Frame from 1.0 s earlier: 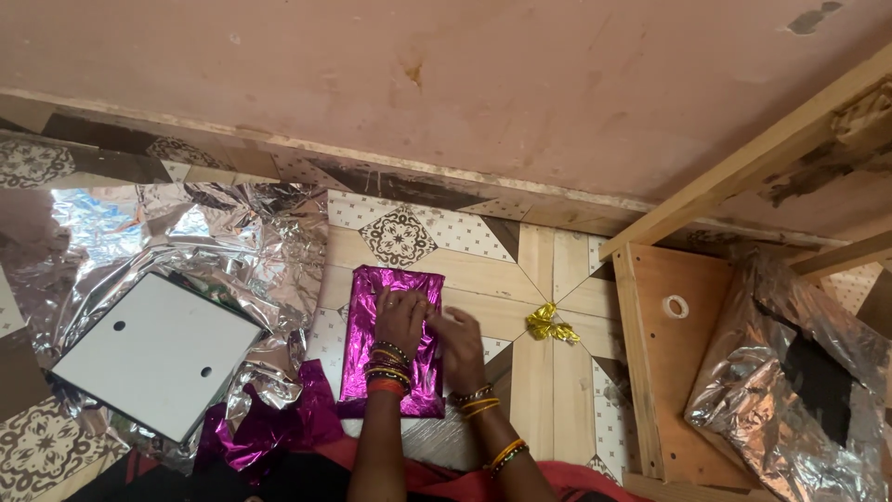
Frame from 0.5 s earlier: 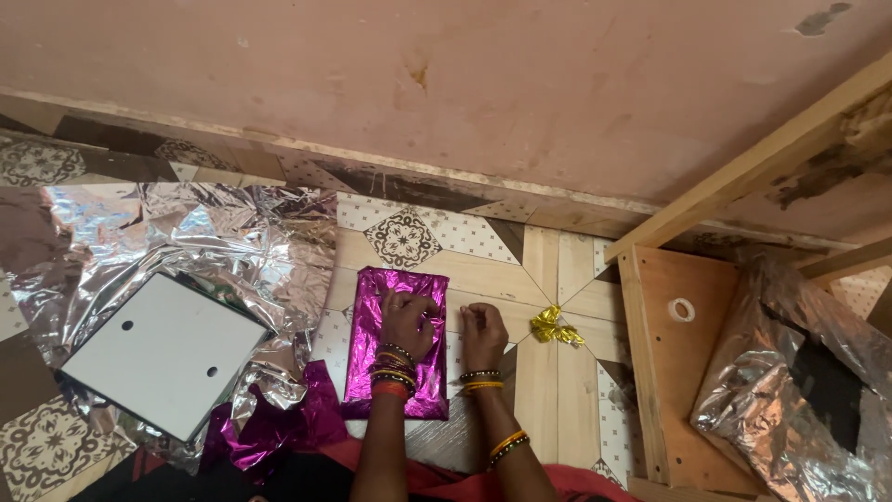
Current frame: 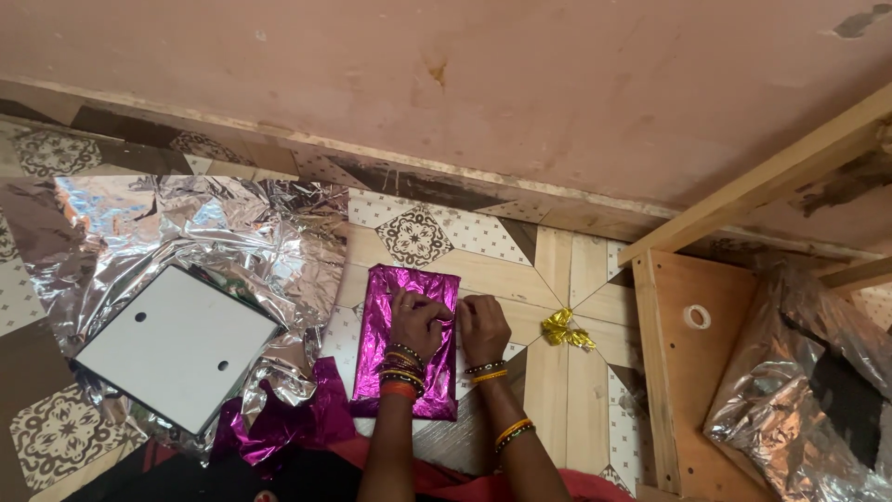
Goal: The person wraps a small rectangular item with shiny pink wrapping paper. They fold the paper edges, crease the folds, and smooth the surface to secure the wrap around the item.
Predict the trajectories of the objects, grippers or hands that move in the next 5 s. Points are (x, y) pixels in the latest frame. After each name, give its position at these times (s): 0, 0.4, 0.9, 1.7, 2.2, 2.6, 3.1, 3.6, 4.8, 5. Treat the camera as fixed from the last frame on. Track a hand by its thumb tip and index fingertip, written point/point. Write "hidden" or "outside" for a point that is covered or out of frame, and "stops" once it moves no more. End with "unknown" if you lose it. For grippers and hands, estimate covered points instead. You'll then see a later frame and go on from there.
left hand: (435, 320)/(446, 317) (441, 321)/(447, 316) (432, 325)/(445, 323) (425, 324)/(429, 306) (415, 326)/(420, 304) (402, 311)/(398, 295) (443, 305)/(439, 285) (447, 310)/(438, 283) (445, 309)/(444, 296) (445, 309)/(443, 293)
right hand: (461, 302)/(467, 304) (458, 305)/(462, 304) (460, 299)/(473, 292) (455, 307)/(464, 304) (452, 313)/(451, 299) (454, 312)/(447, 301) (453, 312)/(450, 305) (462, 315)/(467, 307) (454, 307)/(457, 305) (451, 307)/(454, 304)

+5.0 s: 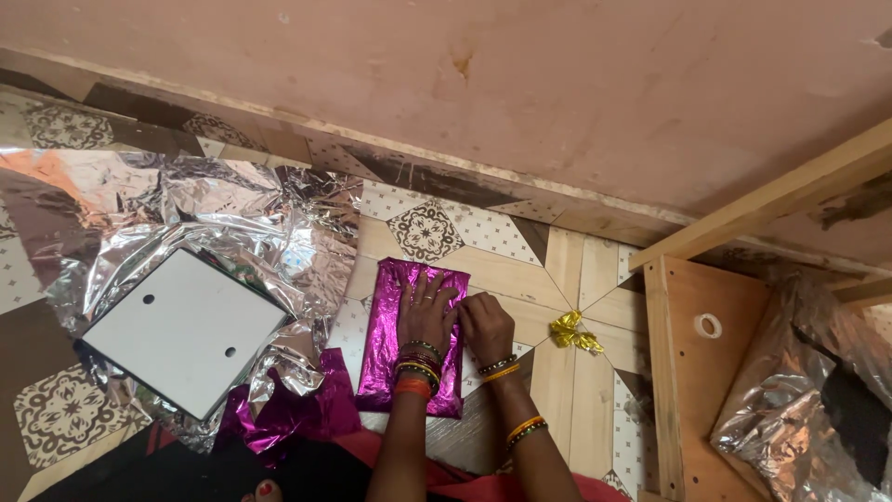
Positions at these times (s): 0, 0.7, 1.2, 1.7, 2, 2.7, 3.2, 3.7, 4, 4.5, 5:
left hand: (454, 307)/(452, 291) (453, 308)/(452, 309) (454, 308)/(452, 311) (453, 309)/(451, 311) (455, 311)/(451, 311) (456, 312)/(451, 308) (388, 289)/(385, 277) (397, 267)/(382, 267) (396, 273)/(379, 274) (394, 273)/(379, 270) (394, 275)/(378, 259)
right hand: (461, 305)/(465, 303) (473, 324)/(463, 306) (466, 323)/(465, 308) (474, 324)/(472, 317) (470, 328)/(464, 321) (470, 322)/(463, 308) (486, 306)/(486, 291) (437, 315)/(428, 295) (437, 314)/(428, 300) (409, 286)/(407, 279) (402, 284)/(406, 283)

